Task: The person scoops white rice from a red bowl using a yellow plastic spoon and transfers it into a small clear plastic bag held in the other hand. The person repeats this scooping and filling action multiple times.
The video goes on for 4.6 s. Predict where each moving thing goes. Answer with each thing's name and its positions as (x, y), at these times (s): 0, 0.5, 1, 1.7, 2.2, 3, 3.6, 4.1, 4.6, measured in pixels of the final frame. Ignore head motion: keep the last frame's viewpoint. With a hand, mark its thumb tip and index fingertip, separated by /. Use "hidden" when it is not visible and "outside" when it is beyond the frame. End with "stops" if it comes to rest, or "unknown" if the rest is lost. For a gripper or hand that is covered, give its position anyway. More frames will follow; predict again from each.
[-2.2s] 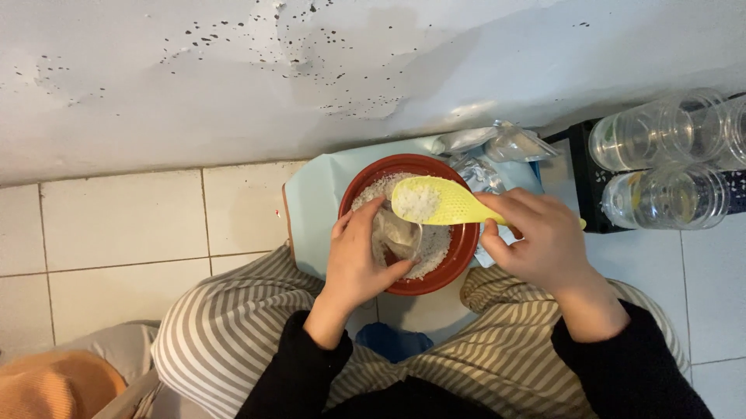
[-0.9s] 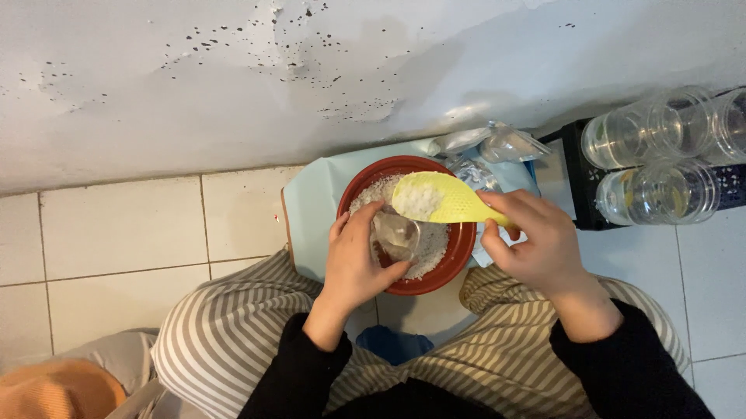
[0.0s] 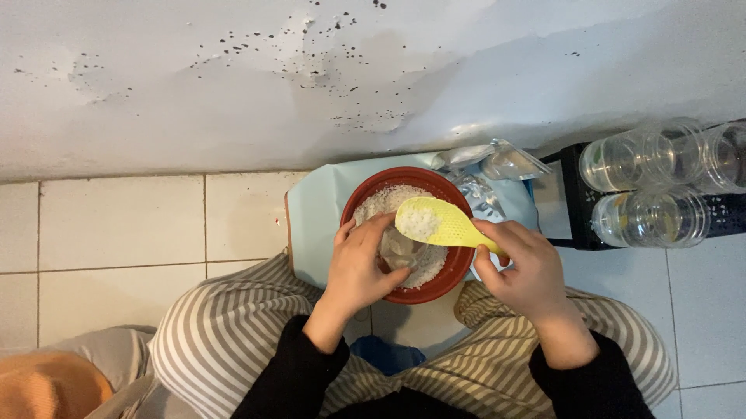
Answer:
right hand: (485, 244)/(473, 224) (485, 241)/(478, 218) (478, 241)/(473, 217) (477, 238)/(473, 217) (476, 238)/(470, 215) (468, 240)/(462, 219) (466, 239)/(461, 217) (471, 238)/(467, 213) (472, 238)/(467, 217)

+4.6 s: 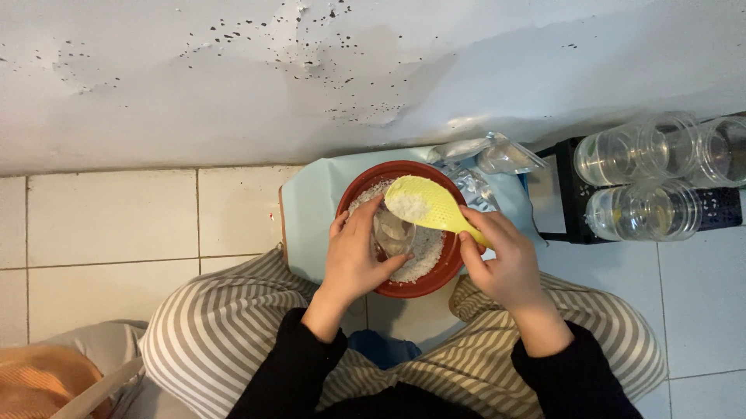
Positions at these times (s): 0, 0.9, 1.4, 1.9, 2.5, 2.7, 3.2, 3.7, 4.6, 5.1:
yellow plastic spoon: (437, 209) (438, 205) (435, 204) (438, 195) (432, 187) stops
small clear plastic bag: (393, 230) (393, 230) (393, 234) (387, 225) (386, 213) stops
left hand: (405, 259)/(379, 197) (404, 258)/(380, 196) (406, 258)/(382, 198) (405, 250)/(373, 187) (409, 236)/(371, 174) (409, 236)/(373, 176) (411, 237)/(376, 178) stops
right hand: (466, 229)/(461, 209) (465, 226)/(460, 206) (464, 223)/(457, 200) (462, 216)/(456, 193) (452, 210)/(450, 191) (457, 210)/(456, 190) (462, 212)/(457, 193) (460, 210)/(458, 193) stops

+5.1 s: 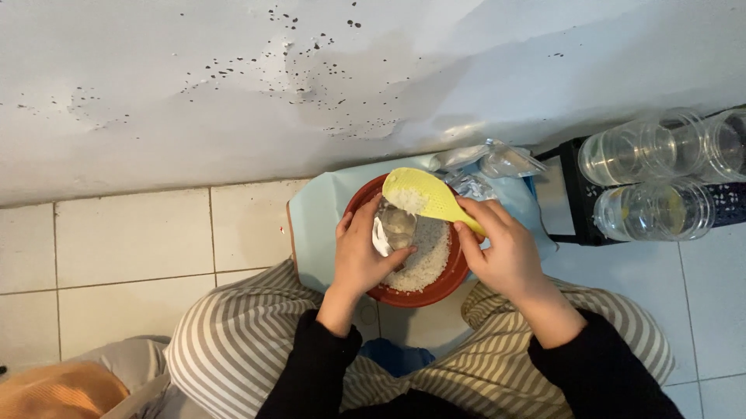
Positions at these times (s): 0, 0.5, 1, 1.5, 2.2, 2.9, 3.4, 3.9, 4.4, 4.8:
left hand: (414, 253)/(378, 196) (417, 254)/(382, 195) (412, 251)/(388, 199) (414, 255)/(387, 199) (412, 253)/(390, 217) (413, 257)/(382, 202) (413, 258)/(383, 203) (412, 259)/(389, 219) stops
right hand: (459, 220)/(458, 203) (463, 229)/(459, 208) (470, 230)/(465, 211) (472, 229)/(467, 210) (467, 230)/(462, 210) (463, 232)/(460, 211) (463, 232)/(459, 212) (465, 229)/(463, 208) (461, 232)/(460, 212) (464, 236)/(458, 214)

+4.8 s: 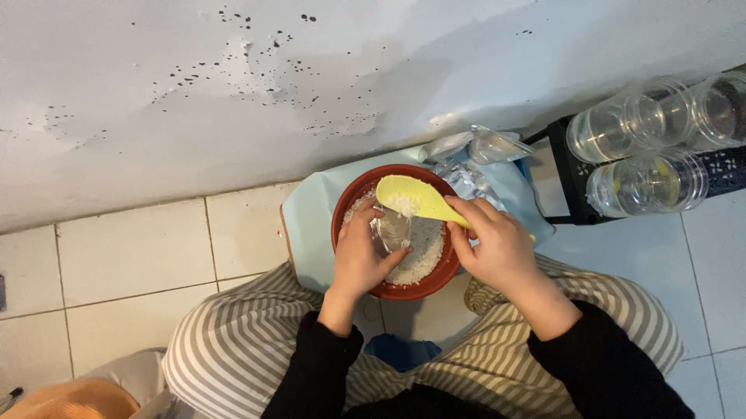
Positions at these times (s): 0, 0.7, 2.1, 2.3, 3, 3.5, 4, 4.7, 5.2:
yellow plastic spoon: (428, 201) (428, 196) (429, 200) (428, 202) (430, 199) (432, 187) (434, 230) (446, 212) (461, 215)
small clear plastic bag: (390, 228) (389, 229) (390, 230) (390, 230) (390, 229) (382, 229) (374, 223) (374, 227) (374, 230)
left hand: (408, 254)/(379, 218) (407, 255)/(378, 217) (407, 254)/(379, 218) (408, 255)/(380, 217) (407, 254)/(379, 218) (389, 247)/(363, 221) (386, 240)/(352, 215) (387, 247)/(354, 213) (391, 251)/(357, 214)
right hand: (455, 224)/(447, 202) (456, 223)/(450, 199) (453, 225)/(448, 200) (454, 225)/(447, 199) (457, 222)/(447, 201) (458, 206)/(444, 190) (438, 236)/(438, 224) (467, 219)/(455, 205) (487, 218)/(472, 207)

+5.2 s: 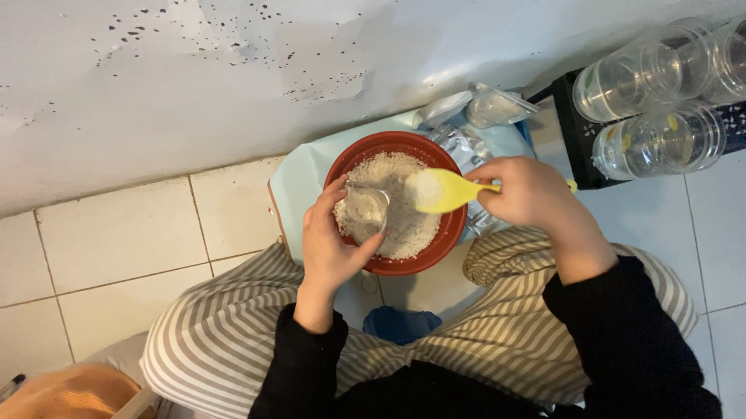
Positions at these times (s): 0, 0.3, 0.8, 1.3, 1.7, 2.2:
yellow plastic spoon: (457, 190) (467, 186) (461, 177) (466, 172) (456, 168) (446, 160)
small clear plastic bag: (364, 209) (367, 211) (373, 218) (379, 217) (368, 207) (366, 197)
left hand: (382, 231)/(344, 193) (384, 233)/(347, 195) (370, 249)/(362, 177) (371, 253)/(376, 182) (366, 240)/(365, 169) (373, 230)/(365, 161)
right hand: (484, 193)/(468, 182) (493, 190)/(475, 178) (487, 185)/(473, 170) (496, 165)/(480, 152) (488, 159)/(474, 149) (482, 159)/(468, 145)

